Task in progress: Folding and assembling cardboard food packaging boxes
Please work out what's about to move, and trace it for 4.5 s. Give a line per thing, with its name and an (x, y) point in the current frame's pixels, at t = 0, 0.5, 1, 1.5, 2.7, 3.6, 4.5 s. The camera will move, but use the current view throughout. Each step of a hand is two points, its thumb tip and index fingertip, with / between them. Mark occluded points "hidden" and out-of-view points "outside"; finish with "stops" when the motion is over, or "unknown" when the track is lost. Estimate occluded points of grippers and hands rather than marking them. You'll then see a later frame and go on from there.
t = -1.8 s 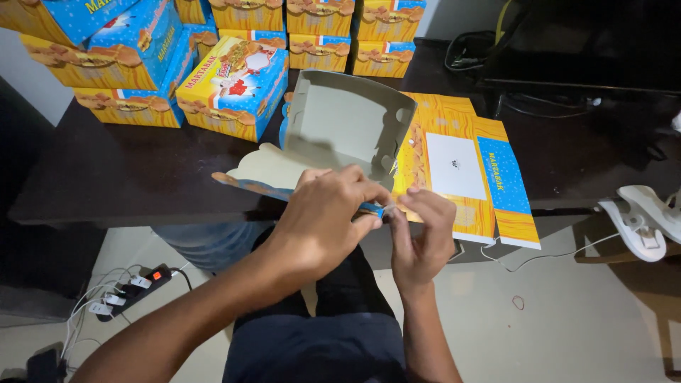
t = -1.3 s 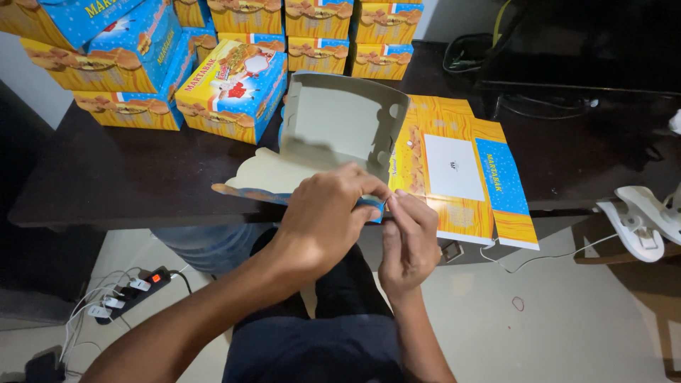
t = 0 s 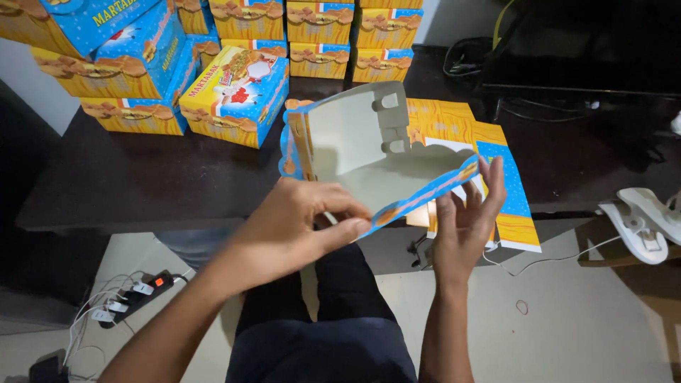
yellow and blue martabak box: (367, 162) (369, 148) (359, 150) (357, 151) (364, 156) (361, 155) (354, 151)
left hand: (363, 227)/(374, 223) (437, 207)/(429, 206) (440, 219)/(433, 206) (425, 234)/(426, 207) (410, 208)/(430, 200) (417, 221)/(423, 212) (412, 201)/(410, 206)
right hand: (445, 194)/(499, 162) (411, 235)/(455, 181) (413, 216)/(446, 180) (414, 219)/(450, 186) (423, 216)/(463, 189) (421, 217)/(438, 193) (399, 228)/(434, 212)

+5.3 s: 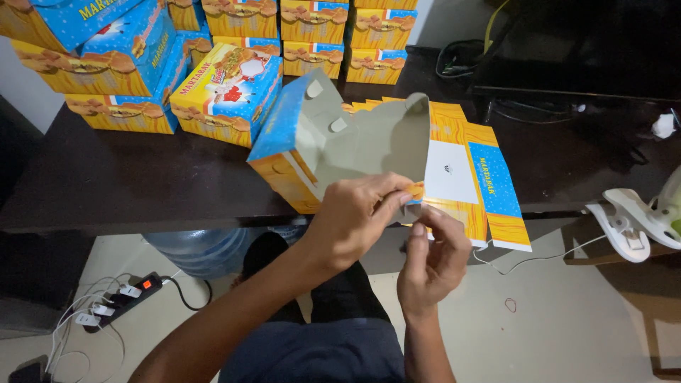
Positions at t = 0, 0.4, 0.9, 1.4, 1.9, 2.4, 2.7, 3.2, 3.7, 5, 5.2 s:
yellow and blue martabak box: (343, 149) (345, 149) (344, 151) (343, 153) (338, 155) (336, 160) (335, 164) (331, 164) (330, 166) (324, 168) (318, 171)
left hand: (409, 197)/(411, 191) (409, 201)/(417, 196) (408, 214)/(422, 206) (407, 217)/(425, 205) (402, 220)/(422, 211) (403, 227)/(426, 216) (418, 236)/(429, 219) (408, 222)/(415, 215) (410, 222)/(414, 218) (419, 231)/(419, 204) (418, 231)/(418, 204)
right hand: (420, 228)/(435, 216) (409, 216)/(413, 219) (416, 217)/(419, 221) (417, 218)/(419, 221) (420, 221)/(420, 224) (420, 221)/(425, 226) (418, 228)/(426, 230) (424, 225)/(423, 227) (422, 221)/(422, 226) (415, 227)/(423, 232) (408, 230)/(416, 227)

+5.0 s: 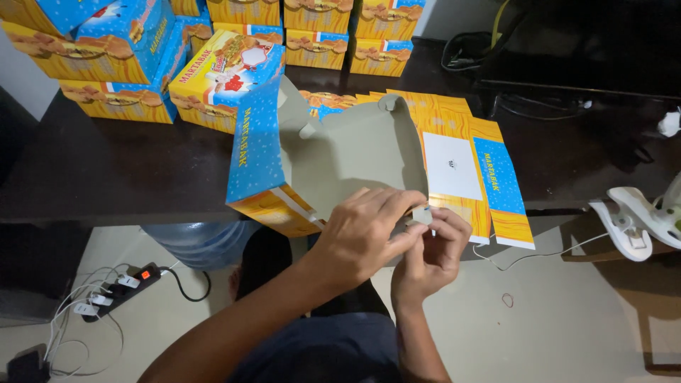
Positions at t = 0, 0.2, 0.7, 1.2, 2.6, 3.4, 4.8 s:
yellow and blue martabak box: (328, 160) (322, 163) (315, 170) (315, 179) (318, 185) (313, 196) (354, 158)
left hand: (424, 226)/(425, 198) (423, 226)/(424, 198) (419, 225)/(420, 203) (424, 237)/(425, 215) (405, 221)/(397, 229) (420, 224)/(422, 226) (348, 220)/(318, 178)
right hand: (419, 222)/(427, 227) (412, 225)/(420, 222) (413, 224)/(423, 223) (423, 232)/(437, 226) (415, 239)/(421, 220) (420, 233)/(421, 238) (383, 210)/(446, 186)

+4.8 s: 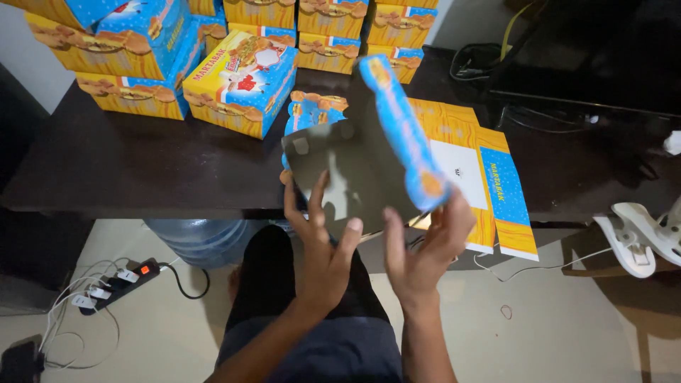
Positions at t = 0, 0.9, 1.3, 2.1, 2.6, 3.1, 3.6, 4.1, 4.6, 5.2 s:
yellow and blue martabak box: (364, 160) (386, 138) (402, 110) (396, 125) (389, 129) (396, 118) (383, 113) (378, 106) stops
left hand: (355, 221)/(326, 178) (341, 123)/(339, 95) (341, 90)/(341, 102) (331, 95)/(350, 81) (342, 101)/(345, 94) (343, 119)/(364, 89) (354, 109)/(348, 74) (331, 108)/(344, 82) (337, 107)/(357, 88) (333, 107)/(357, 89)
right hand: (389, 212)/(454, 191) (422, 135)/(429, 121) (436, 100)/(433, 91) (440, 107)/(445, 105) (433, 104)/(430, 99) (436, 105)/(442, 98) (423, 136)/(422, 88) (412, 132)/(421, 98) (410, 129)/(418, 97) (409, 125)/(416, 96)

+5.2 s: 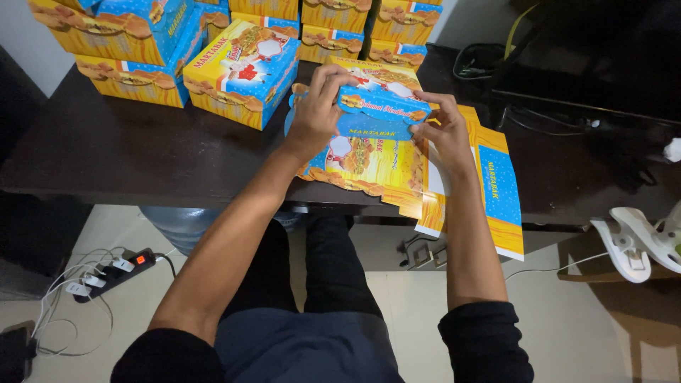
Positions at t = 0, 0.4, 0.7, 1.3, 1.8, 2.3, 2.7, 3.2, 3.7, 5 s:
yellow and blue martabak box: (378, 100) (378, 100) (378, 98) (379, 96) (390, 101) (408, 83) (269, 22) (235, 29) (230, 34) (230, 34)
flat printed cardboard box blank: (406, 167) (406, 167) (406, 167) (406, 167) (406, 167) (406, 167) (406, 167) (406, 167) (406, 167) (393, 150)
left hand: (333, 105)/(358, 87) (342, 106)/(361, 85) (337, 113)/(357, 93) (351, 98)/(346, 70) (375, 133)/(371, 79) (378, 132)/(385, 102) (299, 81)/(242, 42) (286, 87)/(264, 46) (229, 82)/(274, 43) (350, 177)/(349, 163)
right hand: (410, 126)/(418, 96) (409, 125)/(418, 93) (410, 126)/(418, 94) (417, 112)/(415, 97) (421, 113)/(441, 78) (474, 88)/(442, 74) (456, 92)/(427, 98) (446, 94)/(421, 102) (444, 97)/(424, 102) (452, 246)/(447, 213)

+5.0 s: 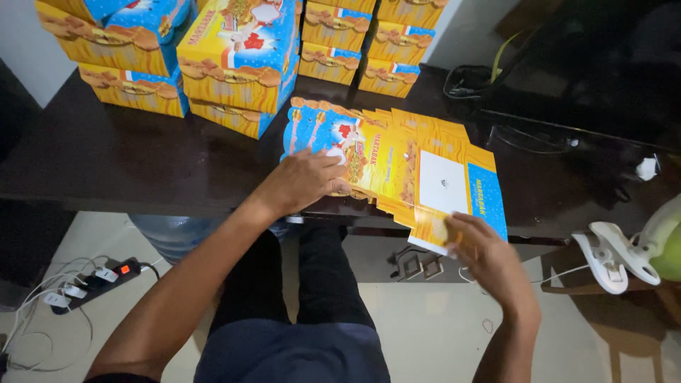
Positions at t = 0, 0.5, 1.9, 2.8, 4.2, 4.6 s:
flat printed cardboard box blank: (396, 165) (393, 160) (582, 128) (403, 178) (393, 142) (393, 144)
left hand: (349, 189)/(349, 175) (352, 185)/(352, 163) (351, 209)/(360, 172) (327, 197)/(305, 147) (329, 183)/(333, 166) (327, 168)/(328, 168)
right hand: (447, 257)/(442, 225) (470, 222)/(451, 209) outside (383, 259)/(377, 252) (389, 189)/(382, 163) (393, 177)/(390, 165)

